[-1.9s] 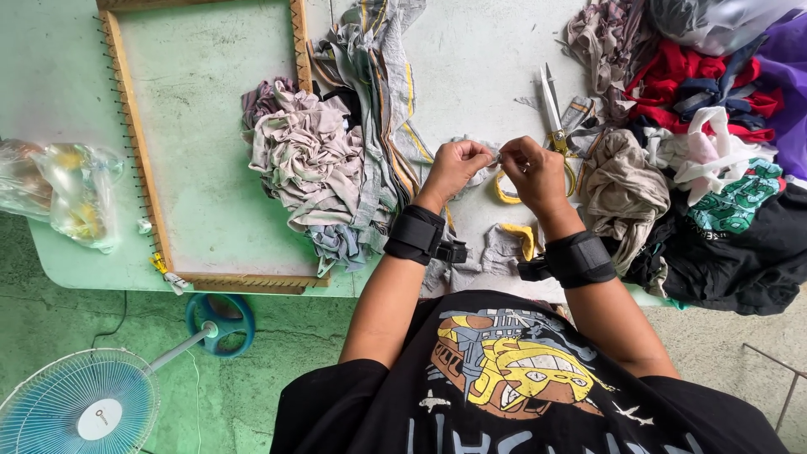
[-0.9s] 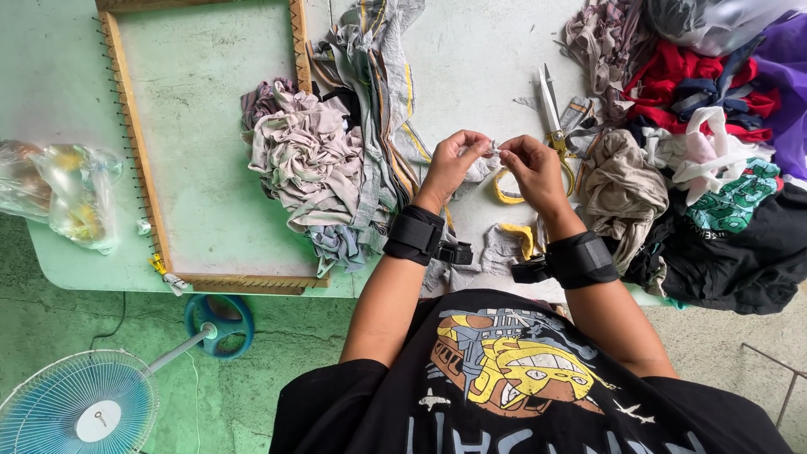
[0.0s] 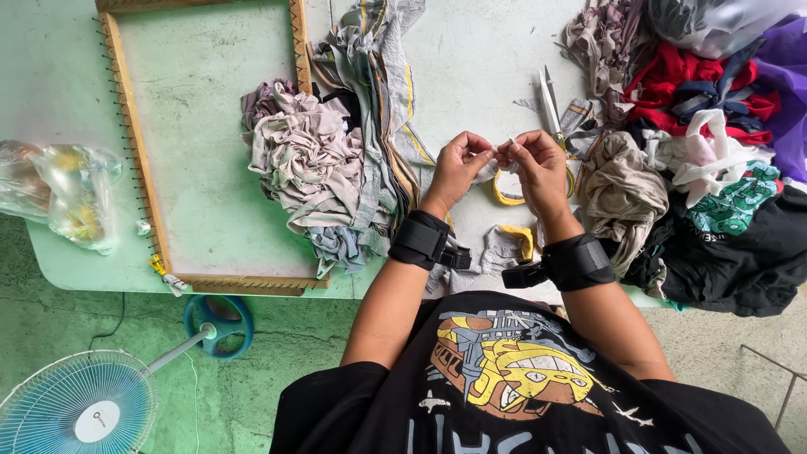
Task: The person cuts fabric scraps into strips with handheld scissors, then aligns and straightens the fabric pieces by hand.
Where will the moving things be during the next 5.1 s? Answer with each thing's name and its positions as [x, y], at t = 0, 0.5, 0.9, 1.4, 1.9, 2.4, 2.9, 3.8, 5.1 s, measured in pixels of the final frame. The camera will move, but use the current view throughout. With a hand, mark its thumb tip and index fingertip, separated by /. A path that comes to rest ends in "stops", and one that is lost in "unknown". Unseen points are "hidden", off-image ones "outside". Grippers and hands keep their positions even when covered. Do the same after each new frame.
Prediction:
gold-handled scissors: [556, 134] [556, 134] [556, 134] [556, 134] [556, 134] [557, 139] [549, 141] [504, 155] [497, 160]
left hand: [491, 151]/[489, 150] [498, 153]/[499, 150] [496, 154]/[497, 151] [487, 141]/[493, 145] [502, 152]/[503, 150] [501, 152]/[497, 148] [488, 137]/[487, 134] [484, 122]/[487, 120] [474, 130]/[479, 127]
right hand: [516, 144]/[516, 145] [502, 153]/[506, 153] [499, 156]/[504, 152] [508, 148]/[511, 148] [516, 149]/[516, 148] [549, 184]/[561, 169] [548, 181]/[562, 151] [500, 208]/[514, 158] [497, 201]/[505, 162]

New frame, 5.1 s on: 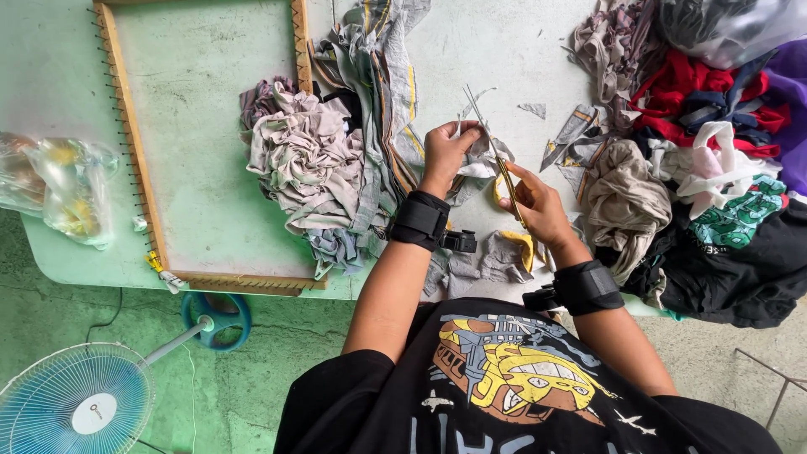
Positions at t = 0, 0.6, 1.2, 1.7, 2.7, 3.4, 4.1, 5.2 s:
gold-handled scissors: [499, 161] [487, 161] [522, 158] [548, 156] [556, 183] stops
gray fabric strip with yellow trim: [480, 159] [464, 174] [461, 176] [474, 173] [479, 154] [484, 160] [505, 167] [506, 171]
left hand: [476, 130]/[481, 127] [452, 157]/[453, 160] [442, 161]/[443, 162] [479, 139]/[479, 139] [459, 123]/[461, 126] [483, 134]/[485, 139] [499, 158]/[506, 146] [502, 156]/[503, 153]
right hand: [499, 204]/[507, 164] [499, 195]/[496, 163] [517, 195]/[531, 161] [548, 192]/[551, 157] [502, 169]/[503, 163] [491, 147]/[494, 141] [529, 131]/[527, 130] [515, 151]/[517, 150]

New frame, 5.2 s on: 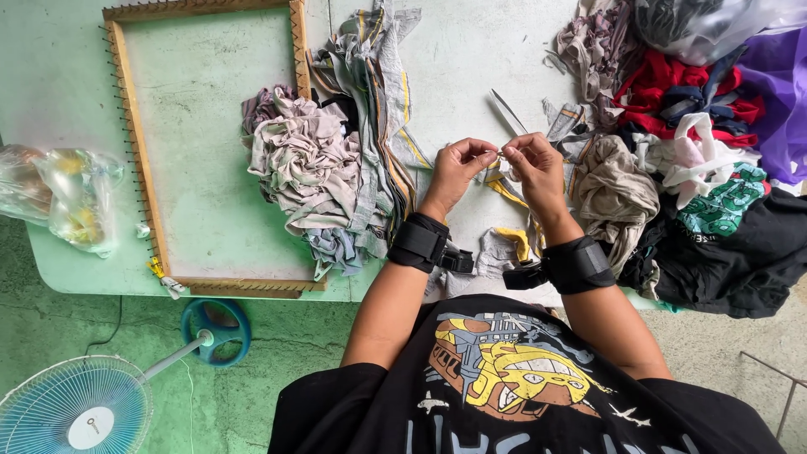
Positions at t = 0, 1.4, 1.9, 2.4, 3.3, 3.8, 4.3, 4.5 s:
gray fabric strip with yellow trim: [498, 169] [483, 176] [496, 174] [491, 180] [488, 176] [491, 176] [486, 178] [484, 179]
left hand: [493, 155]/[495, 152] [481, 158]/[486, 159] [495, 166]/[497, 162] [493, 176]/[499, 175] [489, 165]/[487, 163] [493, 159]/[488, 157] [487, 158]/[496, 166] [486, 161]/[493, 168]
right hand: [506, 149]/[508, 148] [487, 178]/[491, 174] [503, 162]/[503, 161] [497, 171]/[500, 163] [495, 166]/[492, 163] [497, 162]/[500, 163] [497, 163]/[497, 158] [495, 170]/[494, 163]

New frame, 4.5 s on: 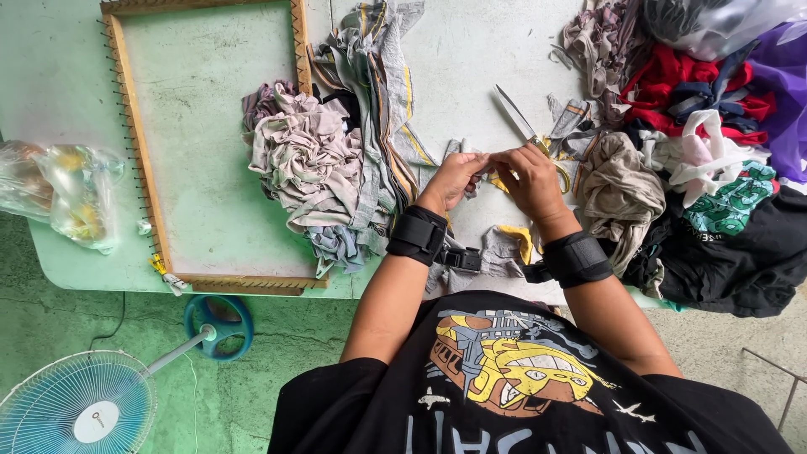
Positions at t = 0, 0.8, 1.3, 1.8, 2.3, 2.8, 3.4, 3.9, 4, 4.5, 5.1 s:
gray fabric strip with yellow trim: [485, 174] [492, 170] [489, 171] [485, 171] [488, 172] [490, 173] [472, 155] [483, 141] [483, 139] [486, 150] [488, 151]
left hand: [487, 156]/[494, 163] [494, 149]/[494, 153] [496, 151]/[490, 152] [479, 174]/[474, 177] [491, 175]/[492, 177] [486, 168]/[483, 174] [451, 141]/[449, 136] [477, 113]/[478, 110] [478, 110]/[479, 108] [497, 113]/[498, 110] [506, 109]/[507, 105]
right hand: [496, 165]/[495, 158] [506, 168]/[505, 162] [492, 162]/[489, 168] [490, 180]/[493, 181] [492, 178]/[497, 177] [496, 173]/[506, 175] [542, 180]/[548, 162] [536, 183]/[545, 146] [526, 183]/[541, 145] [518, 194]/[526, 151] [524, 188]/[530, 151]

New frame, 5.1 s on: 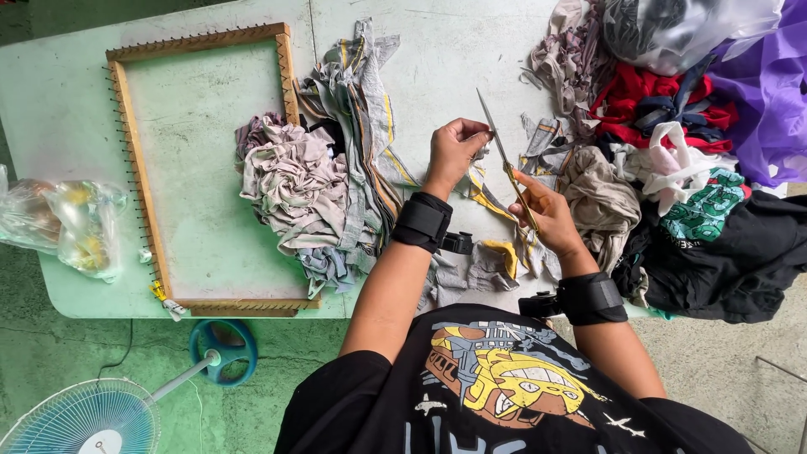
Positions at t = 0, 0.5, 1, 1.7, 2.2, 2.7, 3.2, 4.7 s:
gold-handled scissors: [507, 166] [525, 156] [516, 118] [489, 171] [494, 173] [518, 162] [514, 162] [512, 173]
gray fabric strip with yellow trim: [474, 174] [474, 182] [485, 183] [469, 176] [468, 176] [459, 179] [461, 180] [474, 213]
left hand: [488, 135]/[489, 130] [479, 146]/[483, 140] [489, 162]/[501, 142] [466, 144]/[462, 133] [468, 146]/[461, 140] [445, 169]/[439, 161] [451, 173]/[446, 169] [481, 209]/[478, 212]
right hand: [510, 208]/[514, 172] [517, 190]/[524, 163] [493, 159]/[518, 126] [483, 214]/[499, 177] [489, 211]/[501, 181] [527, 195]/[528, 163] [517, 205]/[522, 164] [477, 222]/[472, 196]

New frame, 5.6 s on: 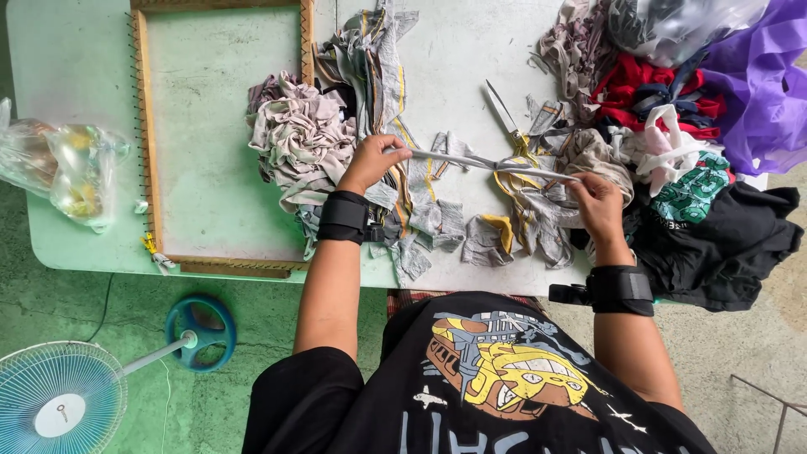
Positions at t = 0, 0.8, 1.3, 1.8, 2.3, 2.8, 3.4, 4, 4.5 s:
gold-handled scissors: [518, 136] [518, 136] [518, 136] [518, 136] [538, 133] [528, 144] [516, 147] [511, 140] [514, 139]
gray fabric strip with yellow trim: [485, 165] [485, 157] [477, 157] [471, 165] [477, 162] [477, 158] [479, 149] [486, 148] [487, 148]
left hand: [412, 158]/[406, 159] [469, 122]/[481, 125] [463, 109]/[465, 112] [468, 123]/[467, 117] [474, 122]/[475, 121] [479, 116]/[477, 115] [485, 112]/[486, 110] [498, 123]/[495, 124] [499, 122]/[493, 125]
right hand: [569, 181]/[566, 178] [499, 204]/[502, 191] [507, 211]/[504, 194] [507, 204]/[501, 191] [535, 181]/[541, 162] [526, 182]/[539, 153] [510, 187]/[522, 161] [503, 183]/[518, 157] [505, 182]/[518, 158]

